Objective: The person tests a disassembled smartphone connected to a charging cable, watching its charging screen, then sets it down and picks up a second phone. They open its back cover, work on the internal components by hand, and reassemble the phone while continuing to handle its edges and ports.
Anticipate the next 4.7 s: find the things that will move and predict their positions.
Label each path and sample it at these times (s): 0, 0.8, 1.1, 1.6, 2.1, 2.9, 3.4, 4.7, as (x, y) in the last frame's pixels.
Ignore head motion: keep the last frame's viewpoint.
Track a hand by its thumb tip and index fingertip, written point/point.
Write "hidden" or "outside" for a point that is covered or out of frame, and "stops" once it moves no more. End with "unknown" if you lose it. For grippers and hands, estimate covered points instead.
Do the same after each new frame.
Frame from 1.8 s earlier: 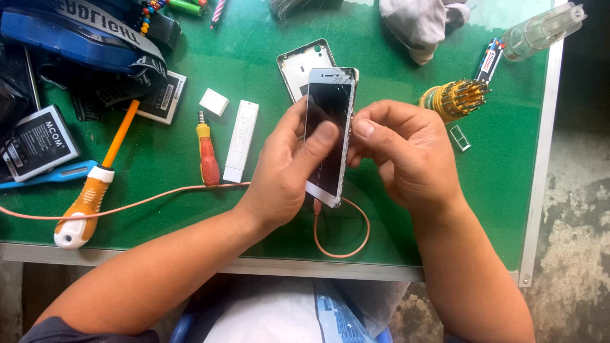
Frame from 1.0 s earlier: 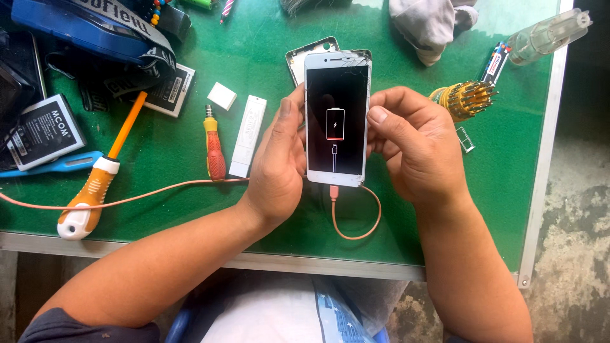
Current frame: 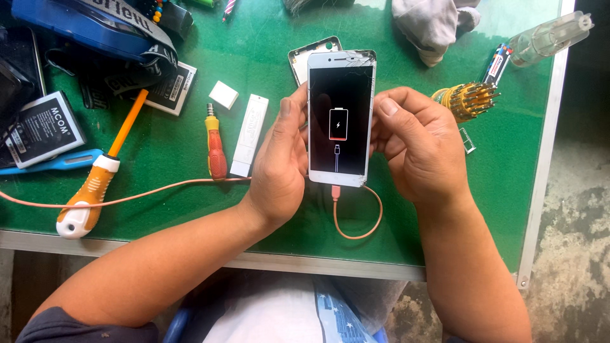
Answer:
white smartphone with cracked screen: (341, 119) (340, 120) (341, 120) (341, 119) (341, 120) (310, 117) (297, 104) (320, 112)
pink charging cable: (357, 238) (357, 238) (356, 238) (357, 238) (356, 239) (349, 264) (325, 286) (319, 289)
white phone back cover with black patch: (303, 61) (303, 61) (303, 61) (303, 61) (303, 61) (303, 61) (340, 88) (370, 55)
left hand: (283, 97)/(331, 74) (282, 99)/(327, 74) (282, 100)/(326, 75) (282, 99)/(331, 76) (279, 102)/(321, 78) (319, 122)/(332, 77) (242, 80)/(334, 74) (274, 77)/(345, 86)
right hand: (391, 102)/(372, 109) (387, 103)/(372, 110) (386, 104)/(372, 109) (387, 105)/(372, 110) (387, 106)/(372, 111) (429, 107)/(374, 109) (335, 148)/(349, 83) (381, 107)/(388, 102)

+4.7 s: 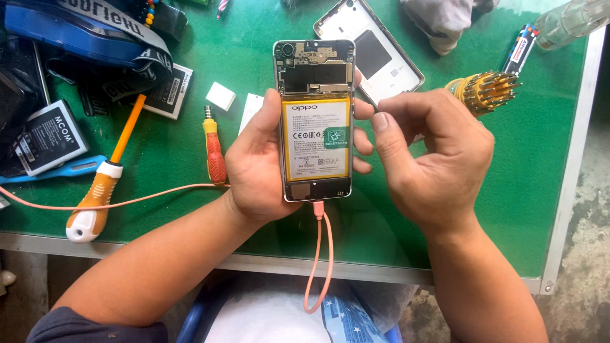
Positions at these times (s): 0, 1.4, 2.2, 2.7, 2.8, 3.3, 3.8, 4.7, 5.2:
white smartphone with cracked screen: (315, 121) (316, 117) (275, 89) (284, 89) (284, 91) (287, 91) (304, 93) (334, 104) (330, 97)
pink charging cable: (311, 311) (322, 298) (301, 277) (300, 282) (299, 283) (297, 283) (331, 255) (335, 247) (350, 248)
left hand: (265, 85)/(342, 91) (268, 87)/(337, 90) (215, 53)/(298, 52) (229, 58)/(311, 51) (228, 60)/(310, 51) (233, 61)/(311, 55) (298, 91)/(327, 74) (276, 101)/(302, 53) (256, 101)/(293, 49)
right hand: (382, 113)/(389, 108) (376, 124)/(379, 124) (342, 175)/(350, 168) (342, 183)/(349, 172) (343, 181)/(348, 166) (350, 179)/(354, 166) (347, 161)/(357, 142) (356, 150)/(328, 114) (379, 124)/(333, 93)

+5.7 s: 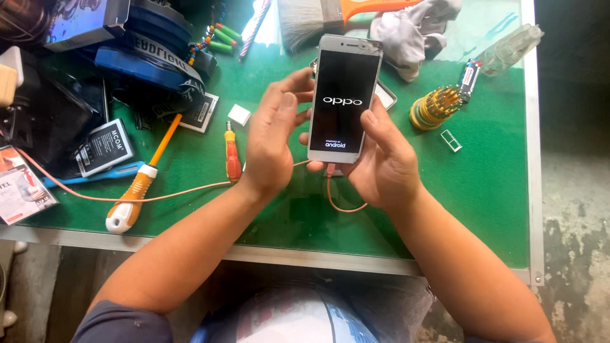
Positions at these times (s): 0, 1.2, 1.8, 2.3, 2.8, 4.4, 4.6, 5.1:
white smartphone with cracked screen: (344, 100) (356, 112) stops
left hand: (290, 93)/(313, 69) (297, 90)/(302, 85) (287, 86)/(291, 103) (297, 100)/(308, 81) (300, 100)/(316, 75) stops
right hand: (370, 110)/(335, 78) (411, 118)/(351, 100) (413, 115)/(350, 99) stops

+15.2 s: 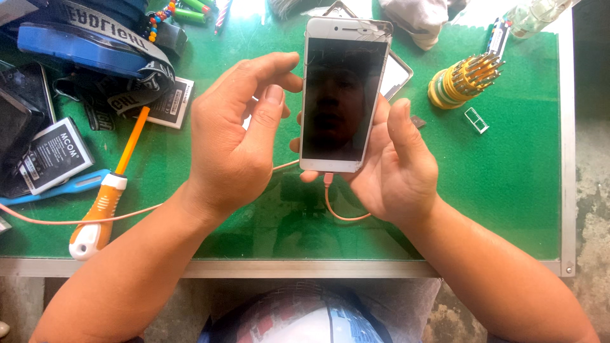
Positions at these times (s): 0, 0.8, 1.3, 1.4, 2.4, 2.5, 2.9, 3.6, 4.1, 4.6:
white smartphone with cracked screen: (343, 95) (340, 95) (340, 94) (344, 91) (412, 75) (410, 78) (403, 80) (389, 82) (336, 113) (305, 119)
pink charging cable: (347, 219) (344, 225) (345, 224) (343, 223) (348, 207) (348, 209) (348, 212) (349, 218) (354, 239) (318, 253)
right hand: (413, 100)/(331, 80) (409, 100)/(329, 81) (412, 97)/(330, 75) (413, 101)/(334, 77) (469, 96)/(377, 82) (468, 93)/(374, 81) (471, 89)/(370, 86) (474, 90)/(368, 81) (406, 94)/(328, 89) (397, 104)/(302, 90)

